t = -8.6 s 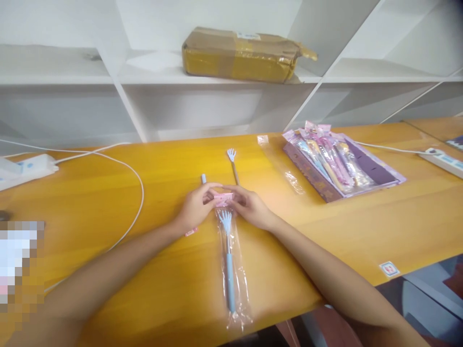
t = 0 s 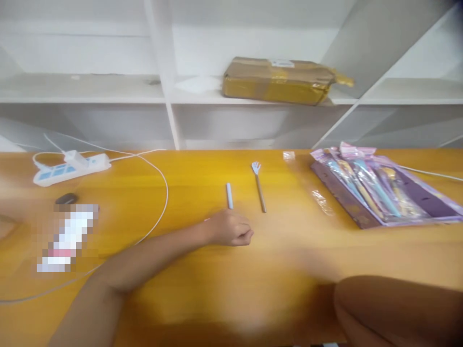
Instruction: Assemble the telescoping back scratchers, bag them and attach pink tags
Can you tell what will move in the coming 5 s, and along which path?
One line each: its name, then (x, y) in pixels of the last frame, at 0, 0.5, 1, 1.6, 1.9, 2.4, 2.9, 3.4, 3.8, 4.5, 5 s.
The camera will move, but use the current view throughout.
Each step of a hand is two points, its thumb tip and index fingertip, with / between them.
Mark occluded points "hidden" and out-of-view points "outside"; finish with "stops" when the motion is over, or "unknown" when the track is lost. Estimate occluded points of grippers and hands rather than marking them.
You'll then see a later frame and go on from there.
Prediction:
light blue handle grip: (229, 197) (230, 197) (221, 201) (215, 227) (217, 230) (217, 227) (215, 226) (212, 222) stops
telescoping metal rod with blue claw: (259, 187) (261, 187) (262, 185) (285, 216) (283, 223) (285, 228) (281, 221) (277, 212) (277, 213) (274, 214) (269, 218)
left hand: (253, 232)/(241, 237) (236, 197)/(234, 196) (220, 206)/(231, 196) (214, 231)/(220, 225) (216, 232)/(222, 229) (216, 228)/(221, 230) (216, 227)/(218, 232) (214, 223)/(218, 224) (214, 223)/(218, 222) (213, 223)/(217, 224) (214, 224)/(217, 227)

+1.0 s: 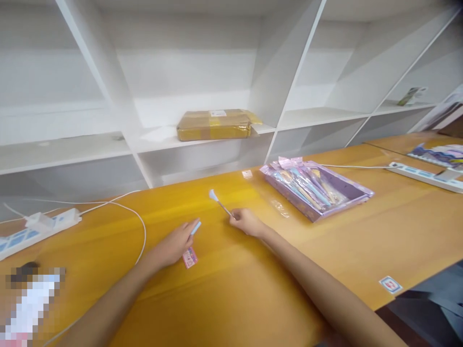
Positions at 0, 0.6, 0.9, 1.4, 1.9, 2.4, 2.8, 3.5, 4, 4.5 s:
light blue handle grip: (194, 230) (191, 258) (192, 260) (192, 258) (191, 258) (188, 254) (188, 253) (187, 254) (188, 256) (180, 249)
telescoping metal rod with blue claw: (224, 207) (241, 230) (240, 236) (241, 241) (238, 235) (233, 229) (233, 230) (231, 231) (229, 235) (223, 226)
left hand: (193, 236)/(202, 223) (189, 263)/(196, 255) (190, 262)/(198, 258) (190, 259)/(196, 259) (190, 258)/(194, 263) (188, 254)/(193, 254) (188, 254)/(193, 253) (188, 255)/(193, 254) (188, 256)/(193, 258) (182, 249)/(182, 247)
right hand: (226, 219)/(236, 223) (232, 228)/(229, 240) (232, 236)/(229, 242) (230, 241)/(227, 246) (226, 235)/(230, 242) (245, 213)/(245, 225) (244, 216)/(243, 226) (240, 218)/(239, 228) (235, 224)/(226, 234) (236, 215)/(240, 225)

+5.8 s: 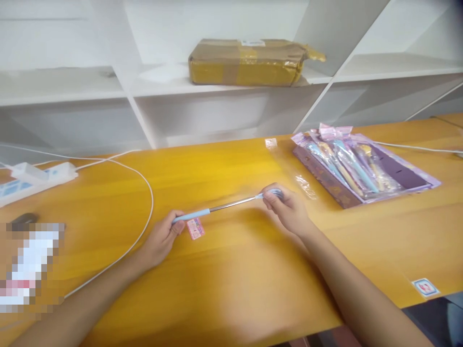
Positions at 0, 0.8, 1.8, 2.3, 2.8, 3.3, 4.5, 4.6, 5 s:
light blue handle grip: (192, 216) (193, 227) (190, 225) (192, 224) (191, 223) (189, 220) (170, 211) (178, 216) (192, 227)
telescoping metal rod with blue claw: (246, 200) (233, 221) (229, 217) (225, 221) (225, 216) (225, 210) (177, 176) (201, 190) (225, 216)
left hand: (182, 220)/(185, 222) (184, 227)/(176, 239) (184, 229)/(180, 235) (183, 224)/(181, 235) (182, 223)/(180, 232) (176, 221)/(174, 232) (173, 217)/(174, 227) (178, 221)/(182, 225) (188, 233)/(198, 224)
right hand: (265, 191)/(263, 200) (244, 219)/(240, 222) (236, 210)/(235, 217) (232, 220)/(231, 221) (238, 215)/(249, 224) (247, 210)/(249, 216) (272, 178)/(270, 176) (255, 191)/(255, 178) (245, 213)/(239, 201)

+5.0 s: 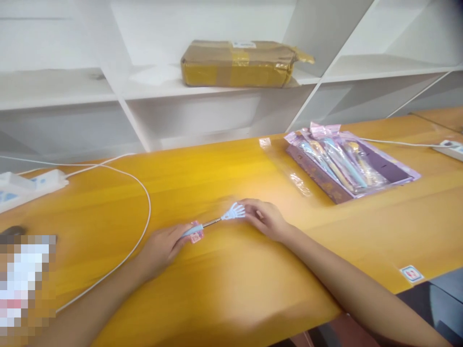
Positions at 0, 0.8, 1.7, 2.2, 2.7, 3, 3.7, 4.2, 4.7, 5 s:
light blue handle grip: (191, 231) (164, 209) outside (17, 168) (37, 163) (30, 165) (171, 186) (170, 184) (169, 189) (172, 189)
telescoping metal rod with blue claw: (224, 218) (225, 196) (293, 78) (213, 143) (208, 142) (204, 141) (203, 178) (201, 176) (195, 182) (197, 183)
left hand: (187, 238)/(197, 227) (160, 212)/(164, 210) outside (18, 155)/(13, 172) (23, 167)/(30, 166) (16, 178)/(21, 174) (156, 190)/(161, 194) (173, 186)/(161, 191) (163, 193)/(159, 199) (157, 192)/(160, 200)
right hand: (244, 215)/(237, 203) (263, 189)/(259, 195) outside (321, 136)/(322, 131) (307, 134)/(303, 138) (315, 133)/(303, 137) (223, 176)/(222, 181) (213, 171)/(210, 173) (209, 173)/(208, 177) (211, 172)/(213, 180)

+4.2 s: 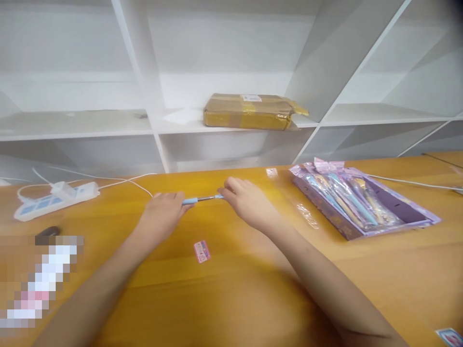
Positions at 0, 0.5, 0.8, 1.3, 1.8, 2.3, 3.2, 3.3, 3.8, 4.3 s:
light blue handle grip: (187, 201) (186, 206) (188, 207) (165, 193) (117, 182) (117, 181) (123, 184) (125, 184) (129, 186) (167, 195)
telescoping metal rod with blue claw: (214, 198) (209, 202) (211, 203) (209, 188) (219, 171) (220, 168) (226, 169) (227, 169) (229, 170) (222, 181)
left hand: (190, 203)/(178, 207) (181, 209)/(176, 214) (176, 207)/(176, 215) (152, 196)/(149, 203) (115, 183)/(108, 188) (114, 183)/(110, 187) (119, 188)/(118, 194) (121, 188)/(119, 195) (123, 190)/(123, 195) (160, 197)/(159, 201)
right hand: (225, 194)/(222, 196) (222, 196)/(221, 199) (224, 194)/(224, 202) (243, 180)/(242, 188) (295, 161)/(296, 164) (304, 155)/(304, 160) (309, 156)/(311, 162) (311, 155)/(312, 161) (314, 155)/(316, 161) (265, 167)/(265, 174)

